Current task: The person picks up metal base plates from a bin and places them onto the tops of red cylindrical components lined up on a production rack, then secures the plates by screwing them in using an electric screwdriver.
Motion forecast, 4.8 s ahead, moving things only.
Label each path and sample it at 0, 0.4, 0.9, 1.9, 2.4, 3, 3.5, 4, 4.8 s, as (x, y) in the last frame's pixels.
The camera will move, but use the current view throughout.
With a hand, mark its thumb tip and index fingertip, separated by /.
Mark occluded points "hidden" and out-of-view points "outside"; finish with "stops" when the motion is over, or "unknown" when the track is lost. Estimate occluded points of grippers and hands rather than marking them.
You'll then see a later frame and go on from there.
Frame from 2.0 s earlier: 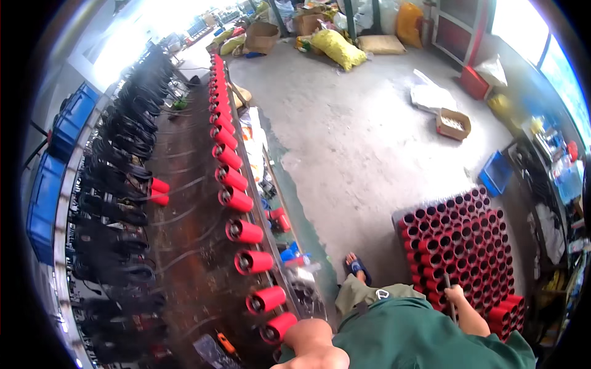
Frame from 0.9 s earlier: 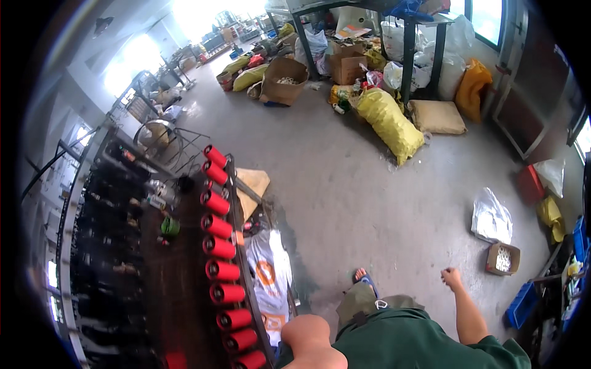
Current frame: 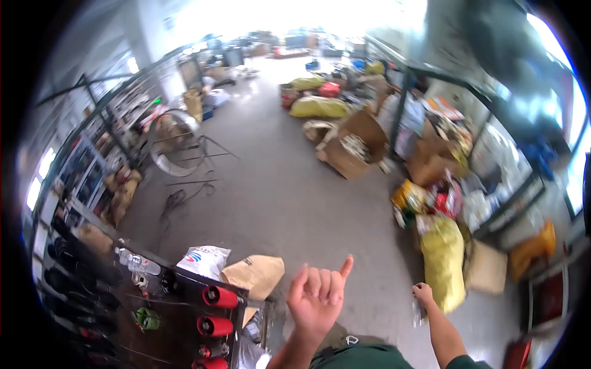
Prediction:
left hand: (303, 263)/(310, 295) (169, 152)/(188, 170) (152, 105)/(161, 116) (96, 180)/(100, 178) (71, 188)/(71, 189) (125, 291)/(128, 293) (108, 314)/(111, 315) (104, 355)/(107, 356) (107, 355)/(109, 354)
right hand: (414, 289)/(414, 291) (374, 241)/(376, 244) (314, 187)/(316, 188) (197, 176)/(198, 175) (123, 208)/(125, 209) (108, 244)/(109, 243) (78, 305)/(78, 304) (88, 327)/(88, 326) unknown

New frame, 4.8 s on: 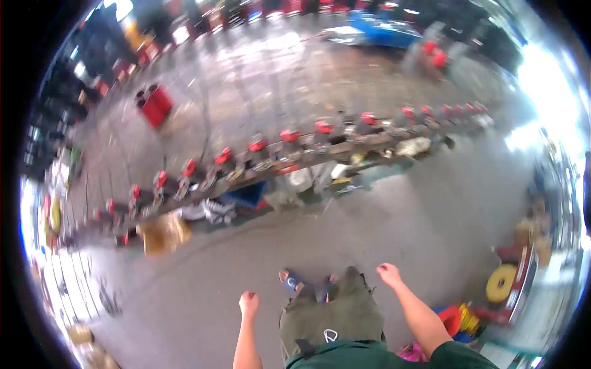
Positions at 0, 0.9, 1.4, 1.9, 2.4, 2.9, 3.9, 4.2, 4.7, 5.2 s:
frayed grey-green woven sack: (280, 196) (276, 204) (277, 195) (274, 195) (272, 193) (263, 199) (282, 194) (283, 193) (269, 199) (269, 199)
left hand: (256, 295)/(254, 295) (292, 224)/(290, 224) (281, 197)/(272, 194) (269, 192)/(266, 193) (281, 183)/(280, 184) (272, 186)/(272, 187) (292, 209)/(293, 211) (289, 235)/(291, 237) (283, 262)/(286, 264) (205, 343)/(210, 344)
right hand: (378, 269)/(379, 269) (289, 195)/(291, 193) (288, 179)/(288, 174) (280, 179)/(283, 174) (290, 186)/(288, 184) (290, 178)/(288, 178) (286, 165)/(284, 166) (288, 161)/(286, 163) (289, 179)/(286, 182) (325, 256)/(332, 250)

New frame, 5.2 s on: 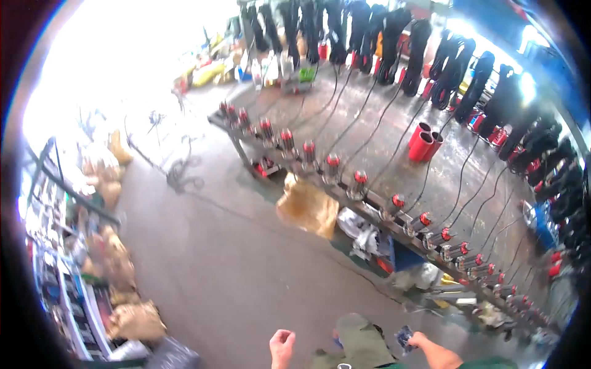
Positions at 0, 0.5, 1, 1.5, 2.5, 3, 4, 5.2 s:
clear plastic bag of black rings: (404, 339) (298, 270) (205, 184) (194, 140) (237, 87) (271, 66) (341, 27) (441, 64)
left hand: (293, 333)/(293, 336) (183, 307)/(181, 303) (67, 158)/(71, 158) (128, 107)/(129, 111) (198, 42)/(197, 44) (218, 12)/(220, 14) (338, 25)/(338, 27) (441, 61)/(439, 62)
right hand: (407, 345)/(412, 345) (305, 267)/(310, 267) (204, 186)/(212, 186) (192, 140)/(198, 142) (237, 85)/(239, 88) (270, 65)/(272, 67) (339, 26)/(342, 29) (441, 65)/(442, 70)

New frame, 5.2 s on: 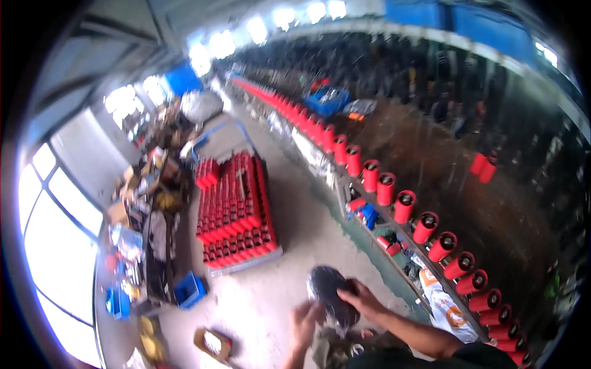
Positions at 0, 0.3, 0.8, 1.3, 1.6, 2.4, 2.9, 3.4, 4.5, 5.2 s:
clear plastic bag of black rings: (332, 297) (299, 228) (294, 158) (280, 114) (281, 99) (300, 88) (302, 89) (301, 95) stops
left hand: (319, 304)/(322, 309) (296, 222)/(296, 230) (294, 151)/(291, 155) (277, 110)/(275, 112) (272, 91)/(272, 95) (302, 86)/(307, 90) (304, 89)/(309, 90) (298, 96)/(304, 95) (303, 96)/(303, 95) (303, 95)/(304, 93)
right hand: (338, 291)/(339, 287) (302, 225)/(310, 222) (293, 160)/(294, 163) (282, 112)/(282, 115) (286, 100)/(287, 102) (300, 84)/(300, 88) (307, 83)/(303, 87) (307, 92)/(303, 95) (303, 98)/(304, 99) (305, 97)/(305, 99)

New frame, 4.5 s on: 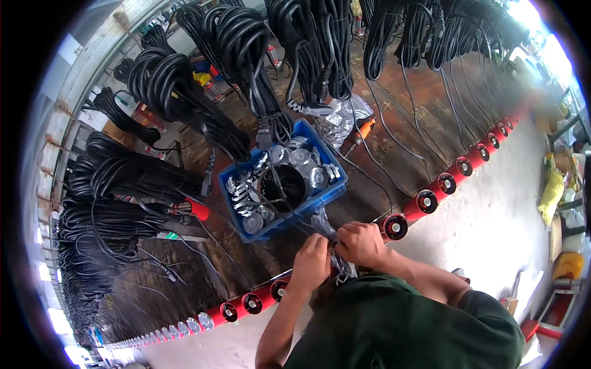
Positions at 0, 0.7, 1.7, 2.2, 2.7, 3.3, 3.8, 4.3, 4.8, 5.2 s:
clear plastic bag of black rings: (333, 249) (340, 243) (336, 247) (333, 239) (341, 239) (332, 245) (322, 243) (325, 248) (327, 250) (331, 242)
left hand: (328, 246)/(326, 244) (329, 244)/(326, 242) (316, 238)/(313, 228) (307, 223)/(300, 216) (320, 221)/(329, 215) (317, 227)/(307, 218) (304, 246)/(303, 233) (301, 257)/(304, 238) (306, 256)/(310, 238) (324, 226)/(331, 210)
right hand: (338, 245)/(345, 241) (345, 236)/(354, 237) (346, 256)/(352, 254) (353, 236)/(355, 244) (349, 227)/(343, 221) (334, 225)/(343, 223) (338, 235)/(342, 217) (350, 236)/(342, 216) (346, 243)/(339, 235) (342, 216)/(340, 210)

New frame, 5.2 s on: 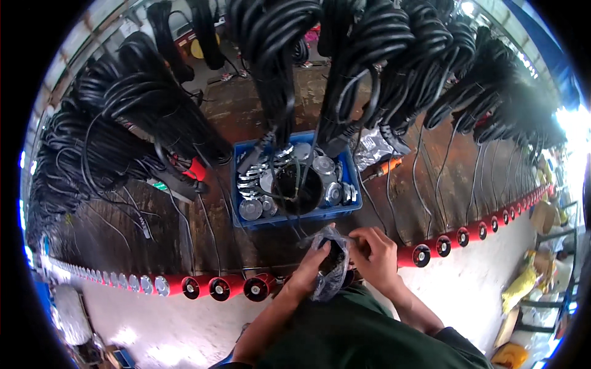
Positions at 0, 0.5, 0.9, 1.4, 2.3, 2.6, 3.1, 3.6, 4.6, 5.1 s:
clear plastic bag of black rings: (330, 262) (325, 266) (324, 267) (330, 266) (330, 261) (322, 269) (303, 268) (269, 279) (267, 143) hidden
bunch of black rubber rings: hidden hidden hidden (341, 256) (343, 247) (353, 256) (371, 240) (334, 182) hidden hidden
left hand: (328, 244)/(337, 230) (326, 244)/(324, 232) (313, 231)/(316, 233) (337, 273)/(331, 235) (332, 262)/(331, 237) (323, 267)/(328, 239) (300, 266)/(316, 251) (245, 266)/(278, 258) (263, 147)/(255, 136) (268, 149)/(268, 132)
right hand: (353, 243)/(353, 237) (329, 264)/(339, 248) (322, 266)/(328, 251) (341, 253)/(343, 248) (350, 246)/(345, 236) (364, 248)/(359, 251) (382, 227)/(378, 232) (337, 181)/(342, 181) (311, 184)/(314, 168) (314, 189)/(313, 186)

